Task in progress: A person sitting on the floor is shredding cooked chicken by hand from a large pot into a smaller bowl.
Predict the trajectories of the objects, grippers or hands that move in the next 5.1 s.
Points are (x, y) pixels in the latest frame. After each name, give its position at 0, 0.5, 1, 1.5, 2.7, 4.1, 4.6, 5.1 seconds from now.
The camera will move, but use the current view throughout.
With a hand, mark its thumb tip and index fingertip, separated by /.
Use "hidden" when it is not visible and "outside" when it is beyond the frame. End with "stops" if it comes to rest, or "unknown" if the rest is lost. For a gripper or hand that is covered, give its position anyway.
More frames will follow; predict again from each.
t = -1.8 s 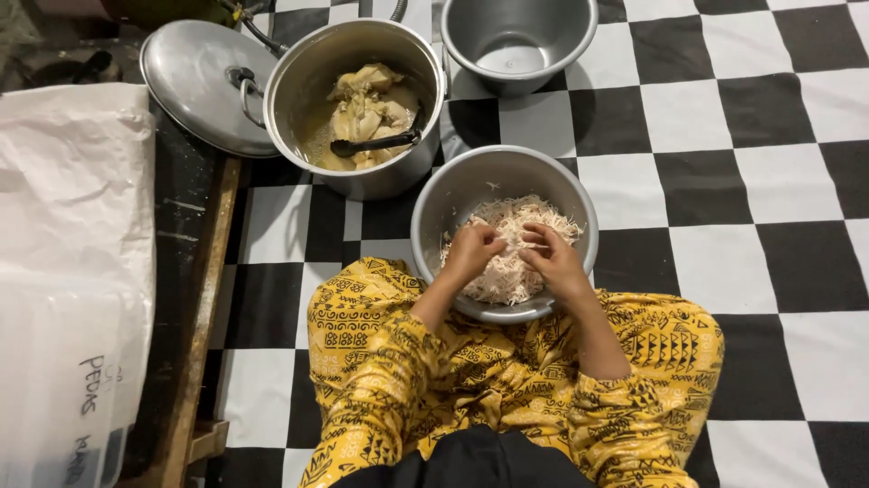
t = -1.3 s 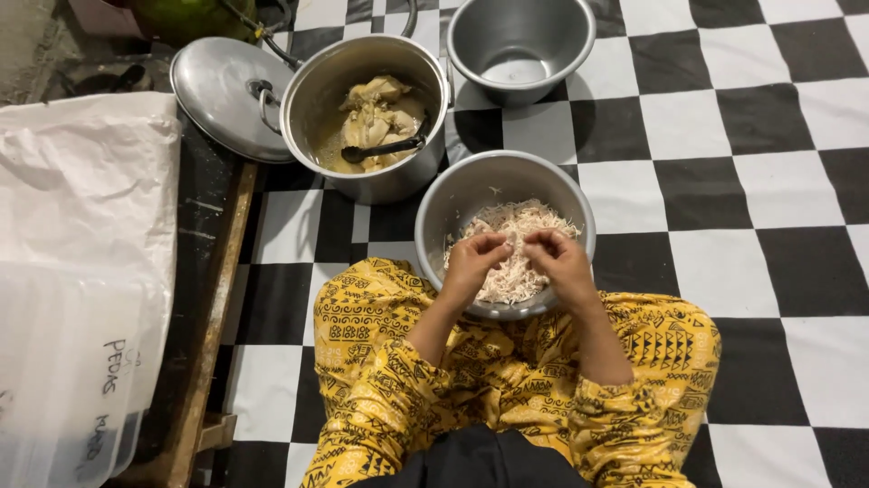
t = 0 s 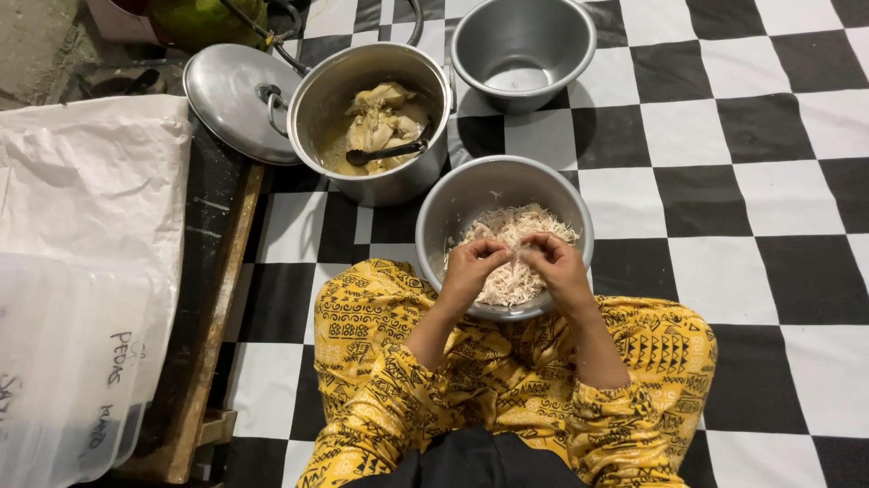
left hand: (515, 258)/(512, 253) (502, 256)/(504, 244) (508, 255)/(506, 237) (501, 259)/(509, 249) (513, 256)/(511, 250) (510, 267)/(503, 223) (502, 266)/(491, 215) (501, 267)/(494, 213)
right hand: (521, 258)/(522, 242) (537, 244)/(540, 235) (517, 258)/(522, 244) (523, 257)/(529, 244) (532, 245)/(532, 237) (517, 261)/(517, 239) (528, 262)/(521, 255) (513, 269)/(514, 257)

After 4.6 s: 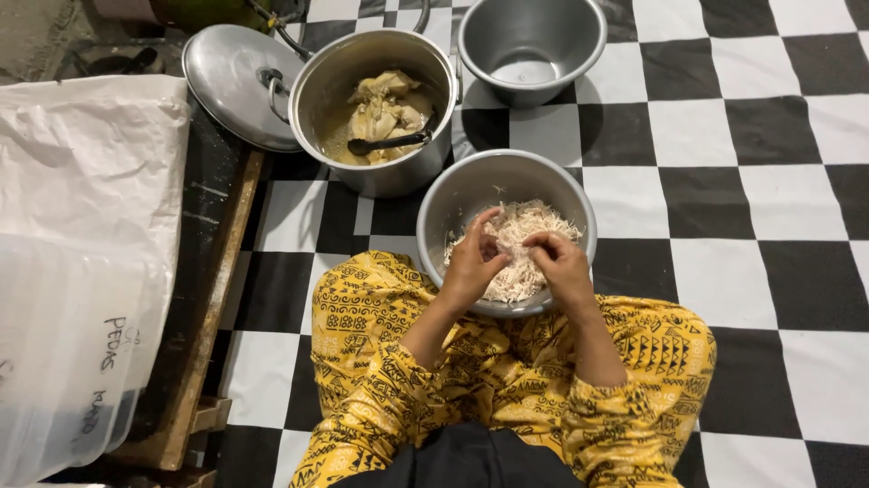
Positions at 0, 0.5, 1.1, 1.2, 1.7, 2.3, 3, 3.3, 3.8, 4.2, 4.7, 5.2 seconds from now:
right hand: (533, 258)/(526, 250) (517, 265)/(519, 253) (530, 256)/(524, 248) (528, 254)/(523, 248) (514, 264)/(517, 252) (536, 253)/(526, 243) (514, 266)/(518, 253) (510, 262)/(514, 251) (521, 258)/(517, 252) (532, 257)/(527, 250) (513, 264)/(515, 250) (520, 259)/(518, 251)

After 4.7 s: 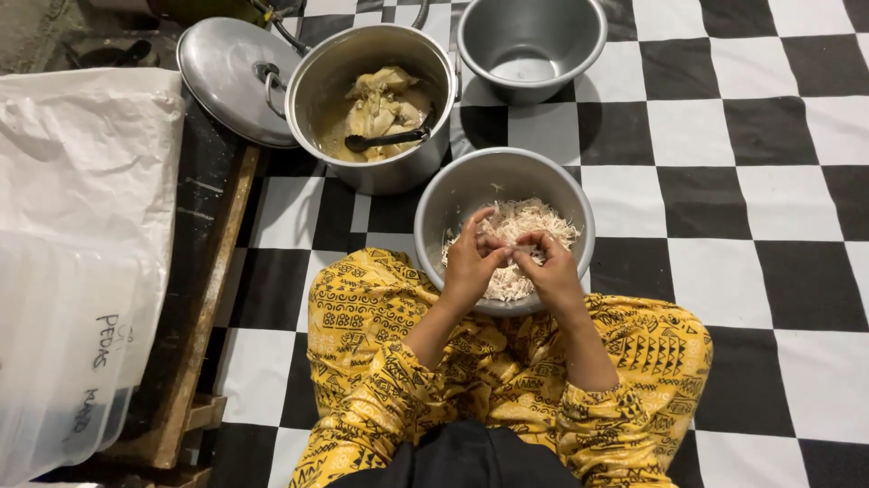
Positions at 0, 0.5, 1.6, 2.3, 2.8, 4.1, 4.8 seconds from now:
small strip of cooked chicken: (512, 248) (515, 247) (466, 232) (454, 221) hidden (481, 219) (483, 208)
large chunk of cooked chicken breast: hidden hidden hidden hidden (549, 207) (552, 227) (552, 227)
left hand: (507, 250)/(491, 208) (507, 252)/(494, 208) (460, 234)/(457, 232) (451, 221)/(450, 217) (480, 236)/(478, 236) (477, 221)/(479, 218) (483, 213)/(482, 203)
right hand: (511, 260)/(513, 246) (518, 255)/(516, 246) (475, 244)/(494, 244) (476, 270)/(473, 243) (564, 216)/(574, 189) (479, 231)/(483, 225) (485, 213)/(487, 203)

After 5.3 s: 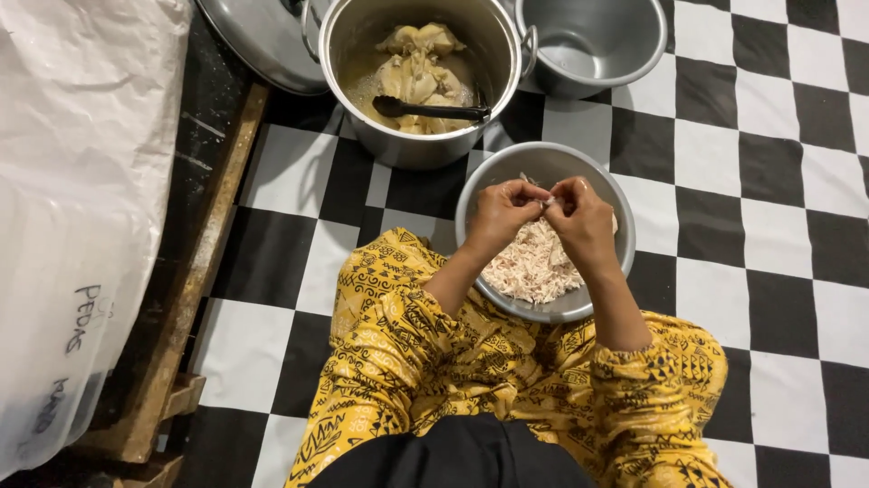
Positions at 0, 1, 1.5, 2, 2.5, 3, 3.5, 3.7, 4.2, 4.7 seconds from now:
small strip of cooked chicken: (547, 202) (541, 201) (511, 201) (521, 202) (515, 206) (524, 204) hidden hidden hidden hidden
large chunk of cooked chicken breast: (595, 230) (595, 230) (595, 230) (595, 230) (595, 230) (595, 230) (561, 248) (566, 244) (629, 220) (640, 218)
pile of shredded chicken: (534, 259) (534, 259) (534, 259) (534, 259) (534, 259) (534, 259) (534, 259) (534, 259) (545, 245) (553, 245)
left hand: (541, 206)/(546, 193) (538, 207)/(539, 191) (509, 209)/(513, 187) (512, 213)/(516, 195) (508, 215)/(509, 208) (516, 225)/(505, 219) (499, 220)/(489, 224) (500, 217)/(499, 223) (538, 265)/(550, 233) (512, 208)/(505, 206)
right hand: (550, 206)/(553, 196) (562, 199)/(557, 193) (519, 239)/(516, 242) (521, 209)/(521, 204) (516, 216)/(513, 209) (530, 208)/(534, 192) (572, 265)/(560, 235) (570, 268)/(564, 229) (596, 246)/(606, 201) (600, 241)/(616, 198)

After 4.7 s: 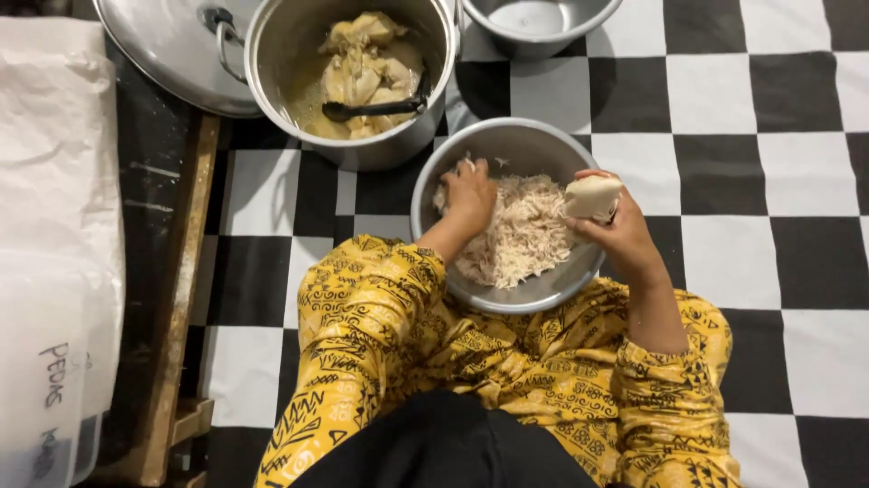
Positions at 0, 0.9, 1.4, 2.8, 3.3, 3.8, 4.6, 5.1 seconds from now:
large chunk of cooked chicken breast: (592, 198) (594, 200) (572, 201) (481, 202) (463, 189) stops
small chunk of cooked chicken: hidden hidden hidden (564, 215) (537, 219) (511, 213) stops
pile of shredded chicken: (516, 233) (506, 231) (505, 230) (492, 241) stops
left hand: (487, 192)/(483, 190) (500, 227)/(494, 241) (480, 193)/(484, 194) (488, 204)/(471, 187) (516, 245)/(522, 212) (500, 224)/(507, 204) (511, 226)/(507, 199) (518, 230)/(510, 199)
right hand: (556, 227)/(573, 175) (560, 229)/(579, 176) (543, 231)/(554, 184) (549, 225)/(555, 202) (550, 210)/(562, 194) (518, 220)/(517, 203) (521, 226)/(513, 215) (521, 232)/(522, 216)

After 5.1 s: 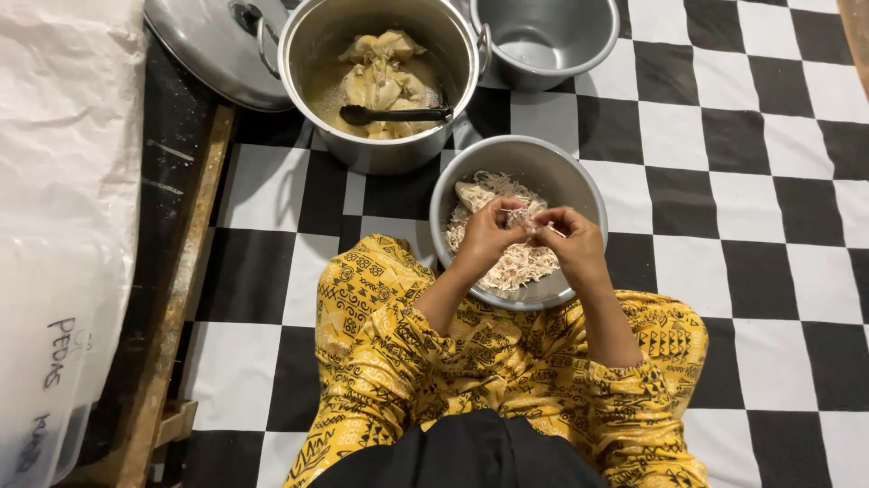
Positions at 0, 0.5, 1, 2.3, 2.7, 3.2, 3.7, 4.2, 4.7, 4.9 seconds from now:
left hand: (532, 233)/(522, 206) (528, 227)/(523, 201) (525, 224)/(522, 199) (528, 222)/(528, 200) (529, 235)/(539, 203) (533, 226)/(528, 199) (529, 233)/(529, 205) (531, 233)/(532, 196) (526, 228)/(525, 196) (521, 216)/(525, 202)
right hand: (535, 234)/(536, 220) (531, 233)/(534, 221) (550, 228)/(543, 222) (542, 230)/(547, 227) (533, 233)/(531, 213) (539, 231)/(542, 212) (541, 231)/(544, 221) (552, 226)/(549, 217) (535, 234)/(536, 222) (543, 234)/(544, 222)

